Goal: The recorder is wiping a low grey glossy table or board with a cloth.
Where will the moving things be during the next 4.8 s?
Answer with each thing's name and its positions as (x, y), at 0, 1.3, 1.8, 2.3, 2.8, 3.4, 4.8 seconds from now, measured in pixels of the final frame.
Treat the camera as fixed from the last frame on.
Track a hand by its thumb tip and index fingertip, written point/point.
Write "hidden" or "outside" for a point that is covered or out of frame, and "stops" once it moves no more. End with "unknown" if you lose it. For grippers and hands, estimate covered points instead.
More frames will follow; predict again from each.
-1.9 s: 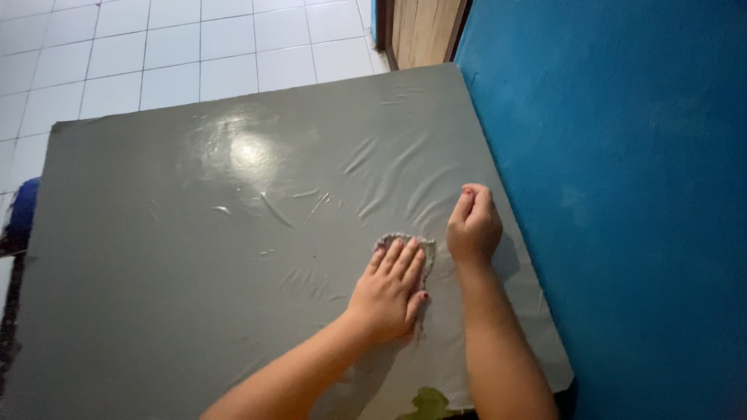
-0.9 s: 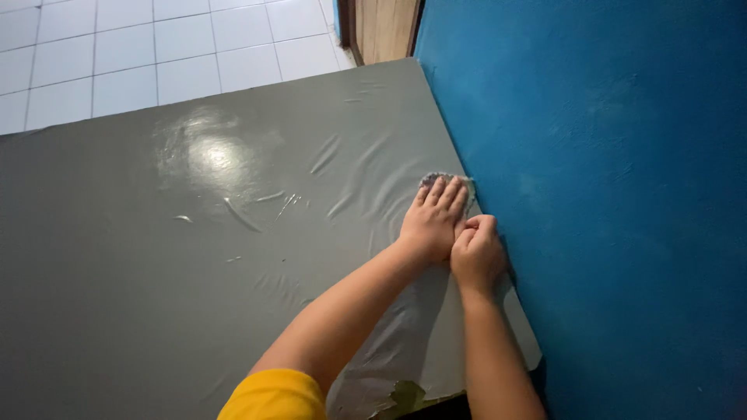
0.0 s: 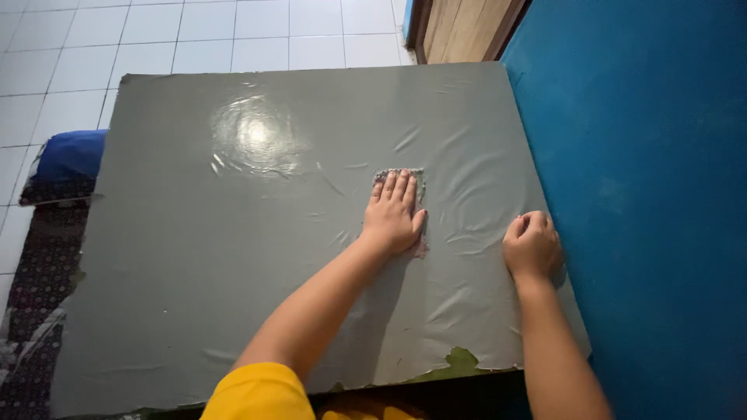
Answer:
small patterned cleaning cloth: (400, 204) (294, 271) (287, 191) (259, 251) (280, 224) (202, 220) (169, 283)
left hand: (423, 212)/(409, 176) (314, 282)/(303, 241) (309, 191)/(292, 163) (280, 260)/(269, 224) (297, 228)/(287, 197) (219, 210)/(199, 187) (194, 278)/(169, 249)
right hand: (520, 219)/(524, 222) (350, 231)/(346, 215) (349, 233)/(346, 219) (352, 234)/(351, 220) (351, 231)/(353, 220) (277, 251)/(271, 243) (227, 251)/(223, 248)

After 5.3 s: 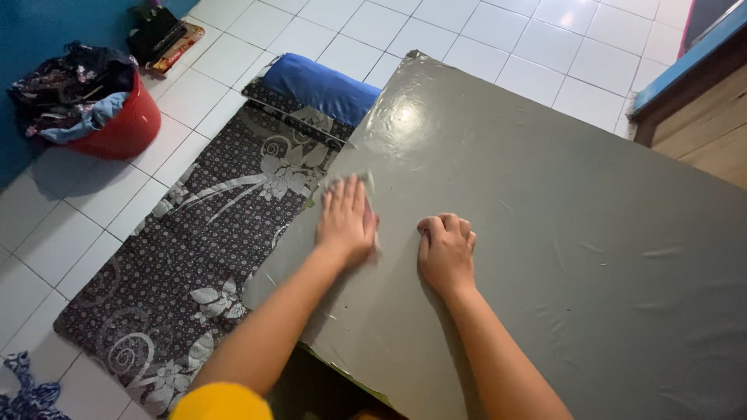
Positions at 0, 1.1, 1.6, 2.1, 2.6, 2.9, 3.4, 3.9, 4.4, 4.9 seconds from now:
small patterned cleaning cloth: (348, 210) (398, 266) (434, 195) (487, 289) (468, 220) (482, 259) (371, 217) (317, 259) (356, 250) (381, 229)
left hand: (372, 215)/(355, 181) (419, 284)/(412, 241) (460, 204)/(448, 165) (504, 318)/(510, 273) (492, 231)/(480, 194) (501, 281)/(499, 235) (394, 227)/(388, 189) (342, 275)/(332, 232) (378, 257)/(367, 219) (407, 240)/(396, 202)
right hand: (427, 234)/(422, 229) (458, 238)/(459, 230) (551, 284)/(551, 274) (558, 284)/(551, 273) (553, 280)/(546, 270) (554, 275)/(550, 266) (499, 276)/(496, 265) (463, 281)/(457, 272) stops

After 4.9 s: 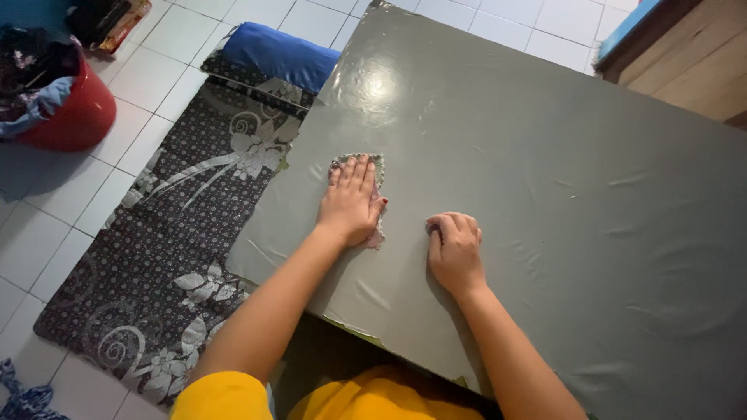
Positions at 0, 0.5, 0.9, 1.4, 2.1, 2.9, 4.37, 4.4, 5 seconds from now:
small patterned cleaning cloth: (356, 191) (381, 225) (398, 195) (411, 209) (444, 205) (487, 211) (599, 246) (602, 243) (625, 313)
left hand: (382, 200)/(368, 163) (405, 241)/(394, 197) (419, 201)/(404, 164) (434, 223)/(424, 182) (468, 217)/(458, 177) (511, 228)/(505, 186) (622, 271)/(624, 225) (627, 266)/(628, 222) (642, 344)/(653, 296)
right hand: (437, 231)/(431, 225) (434, 233)/(430, 225) (438, 228)/(432, 221) (532, 249)/(529, 233) (541, 247)/(534, 239) (613, 273)/(611, 263) (699, 305)/(691, 293) (699, 305)/(691, 292) outside

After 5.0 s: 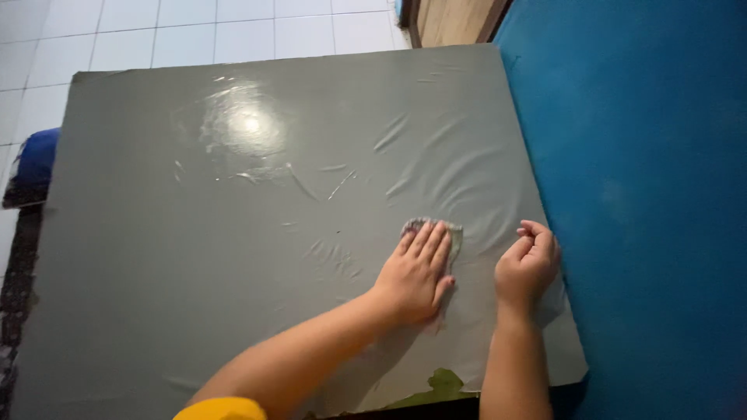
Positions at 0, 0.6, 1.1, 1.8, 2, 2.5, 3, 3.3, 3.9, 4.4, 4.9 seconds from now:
small patterned cleaning cloth: (430, 259) (455, 261) (503, 222) (366, 285) (365, 246) (426, 299) (492, 242) (499, 318) (498, 313) (426, 267) (390, 290)
left hand: (450, 280)/(445, 234) (471, 285)/(469, 239) (520, 236)/(519, 199) (385, 304)/(380, 258) (388, 258)/(379, 216) (447, 325)/(444, 274) (513, 260)/(509, 215) (514, 348)/(523, 300) (514, 337)/(517, 289) (445, 284)/(442, 241) (408, 310)/(408, 264)
right hand: (531, 232)/(523, 224) (545, 234)/(536, 222) (547, 233)/(541, 223) (496, 235)/(487, 229) (517, 250)/(506, 237) (560, 296)/(548, 287) (567, 293)/(556, 283) (572, 297)/(561, 286) (566, 295)/(554, 288) (472, 288)/(463, 277) (429, 302)/(419, 291)

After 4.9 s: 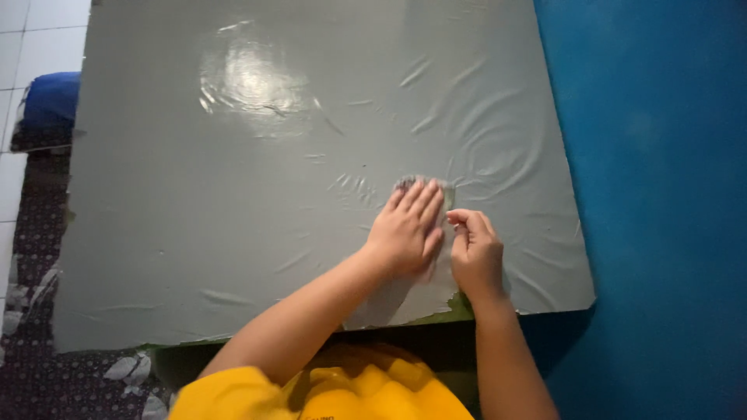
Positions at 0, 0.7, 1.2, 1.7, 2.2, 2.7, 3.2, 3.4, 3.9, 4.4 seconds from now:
small patterned cleaning cloth: (421, 217) (341, 226) (285, 269) (223, 282) (132, 250) (136, 291) (135, 308) (108, 280) (189, 277) (242, 285)
left hand: (440, 234)/(439, 192) (364, 241)/(353, 198) (310, 283)/(296, 238) (252, 287)/(229, 248) (163, 240)/(122, 217) (155, 277)/(115, 256) (164, 294)/(113, 274) (138, 266)/(86, 250) (220, 273)/(189, 241) (270, 295)/(249, 253)
right hand: (462, 224)/(453, 214) (396, 233)/(386, 226) (340, 242)/(324, 236) (296, 251)/(280, 245) (262, 260)/(241, 256) (236, 285)/(212, 281) (242, 283)/(222, 276) (252, 276)/(232, 272) (319, 254)/(304, 246) (360, 250)/(344, 243)

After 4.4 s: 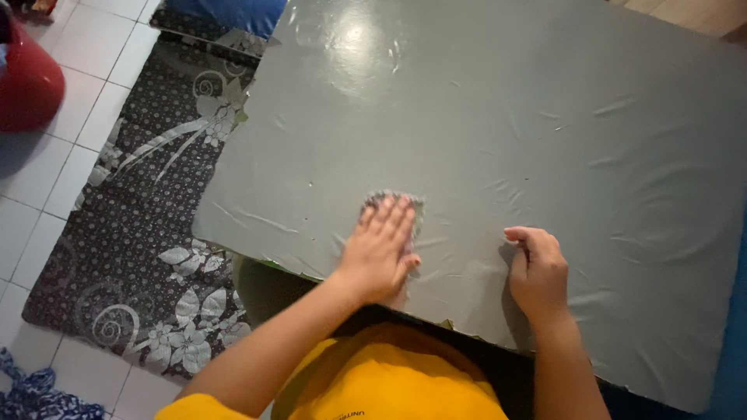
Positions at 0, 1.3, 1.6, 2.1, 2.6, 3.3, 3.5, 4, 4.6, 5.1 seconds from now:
small patterned cleaning cloth: (391, 237) (452, 216) (470, 264) (499, 222) (533, 238) (574, 255) (590, 246) (609, 275) (645, 262) (674, 318)
left hand: (416, 256)/(405, 209) (480, 237)/(471, 188) (491, 296)/(489, 240) (525, 250)/(518, 196) (560, 268)/(557, 212) (597, 291)/(598, 232) (613, 282)/(613, 226) (624, 310)/(635, 255) (611, 271)/(631, 233) (585, 276)/(594, 235)
right hand: (525, 247)/(511, 235) (582, 262)/(572, 251) (587, 268)/(578, 258) (596, 268)/(587, 256) (604, 266)/(596, 255) (671, 295)/(665, 282) (672, 292)/(662, 281) (681, 291)/(671, 280) (642, 259)/(655, 232) (629, 305)/(662, 274)

